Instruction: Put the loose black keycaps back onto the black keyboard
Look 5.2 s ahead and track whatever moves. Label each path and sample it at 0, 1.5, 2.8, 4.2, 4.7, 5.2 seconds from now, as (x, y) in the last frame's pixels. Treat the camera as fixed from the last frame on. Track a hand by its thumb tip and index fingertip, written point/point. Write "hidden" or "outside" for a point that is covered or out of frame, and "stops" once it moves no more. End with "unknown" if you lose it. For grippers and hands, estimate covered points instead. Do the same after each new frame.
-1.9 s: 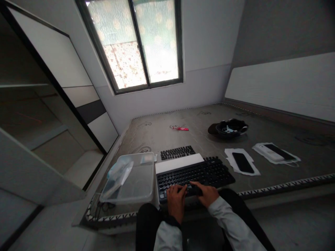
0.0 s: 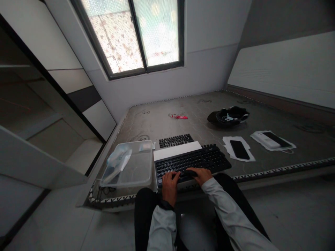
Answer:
black-handled prying tool: (192, 173) (195, 174) (203, 168) hidden hidden (205, 171)
long black spacebar keycap: (182, 176) (182, 174) (175, 140) (178, 144) (175, 146) (175, 146)
left hand: (176, 179)/(180, 172) (175, 178)/(177, 171) (174, 143)/(174, 141) (175, 146)/(175, 144) (172, 142)/(171, 142) (165, 180)/(163, 175)
right hand: (192, 175)/(186, 170) (192, 176)/(189, 171) (204, 168)/(197, 163) unknown

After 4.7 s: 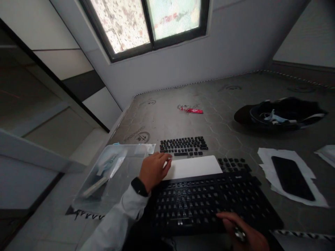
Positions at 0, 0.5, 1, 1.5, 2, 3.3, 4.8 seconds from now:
black-handled prying tool: hidden (228, 247) (180, 241) (169, 223) (170, 209) (165, 222) outside
left hand: (170, 161)/(170, 158) (151, 230)/(149, 218) (158, 240)/(159, 227) (159, 236)/(159, 226) (159, 235)/(160, 226) (155, 231)/(158, 226) (146, 230)/(150, 219)

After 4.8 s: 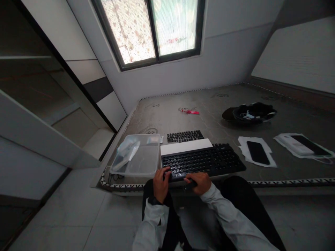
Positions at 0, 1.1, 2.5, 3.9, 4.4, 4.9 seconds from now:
black-handled prying tool: (191, 184) (190, 187) (200, 172) (198, 176) (201, 172) (184, 170)
small black keycap: (169, 172) (180, 177) (178, 141) hidden hidden hidden
left hand: (169, 172)/(170, 169) (180, 180)/(180, 175) (177, 142)/(176, 141) (180, 135)/(177, 137) (173, 182)/(171, 174) (174, 184)/(172, 174)
right hand: (186, 180)/(185, 179) (186, 177)/(183, 177) (193, 165)/(192, 167) (192, 168)/(192, 172) (194, 168)/(193, 172) (182, 163)/(181, 173)

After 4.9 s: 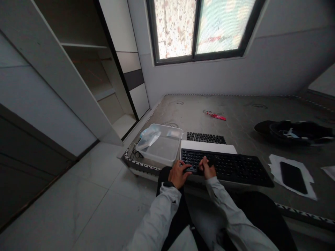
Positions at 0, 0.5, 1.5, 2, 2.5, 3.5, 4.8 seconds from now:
black-handled prying tool: (205, 164) (199, 162) (198, 158) (199, 164) (199, 171) (199, 179) (197, 179)
small black keycap: hidden hidden hidden (186, 165) (184, 163) (193, 169) (194, 169)
left hand: (191, 173)/(191, 165) (191, 174)/(191, 166) (187, 169)/(190, 165) (186, 169)/(190, 166) (184, 165)/(186, 163) (192, 171)/(195, 168) (194, 172)/(195, 170)
right hand: (205, 157)/(201, 166) (200, 153)/(200, 163) (192, 153)/(192, 162) unknown

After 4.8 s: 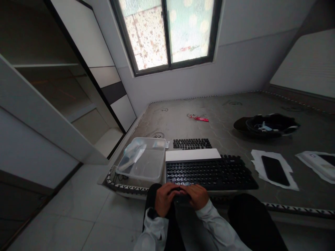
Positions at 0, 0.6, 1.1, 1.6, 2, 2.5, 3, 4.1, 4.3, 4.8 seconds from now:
black-handled prying tool: (183, 199) (190, 191) (203, 183) (203, 180) (202, 183) (202, 182) (205, 181) (189, 183) (182, 180) (177, 176)
small black keycap: (178, 188) (176, 179) (181, 142) hidden hidden hidden (183, 147) hidden hidden hidden
left hand: (178, 191)/(180, 188) (175, 183)/(174, 178) (181, 144)/(179, 142) (180, 148)/(180, 147) (182, 149)/(180, 148) (182, 150)/(180, 148) (184, 142)/(181, 143) (170, 188)/(172, 183) stops
right hand: (183, 191)/(180, 187) (191, 183)/(186, 181) (202, 176)/(198, 172) (202, 172)/(198, 170) (201, 175)/(198, 172) (201, 175)/(198, 172) (202, 173)/(199, 171) (190, 173)/(186, 180) (183, 167)/(182, 178) (177, 167)/(179, 178)

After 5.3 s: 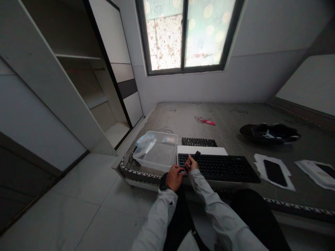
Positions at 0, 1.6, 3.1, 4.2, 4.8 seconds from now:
black-handled prying tool: (193, 159) (190, 167) (193, 165) (213, 170) (207, 173)
small black keycap: hidden (181, 171) (182, 167) (174, 164) (181, 149)
left hand: (184, 174)/(185, 170) (182, 173)/(185, 170) (182, 170)/(183, 167) (176, 165)/(175, 162) (183, 150)/(180, 146)
right hand: (190, 153)/(190, 163) (184, 164)/(185, 171) (188, 160)/(187, 167) (206, 165)/(208, 171) (203, 164)/(206, 169)

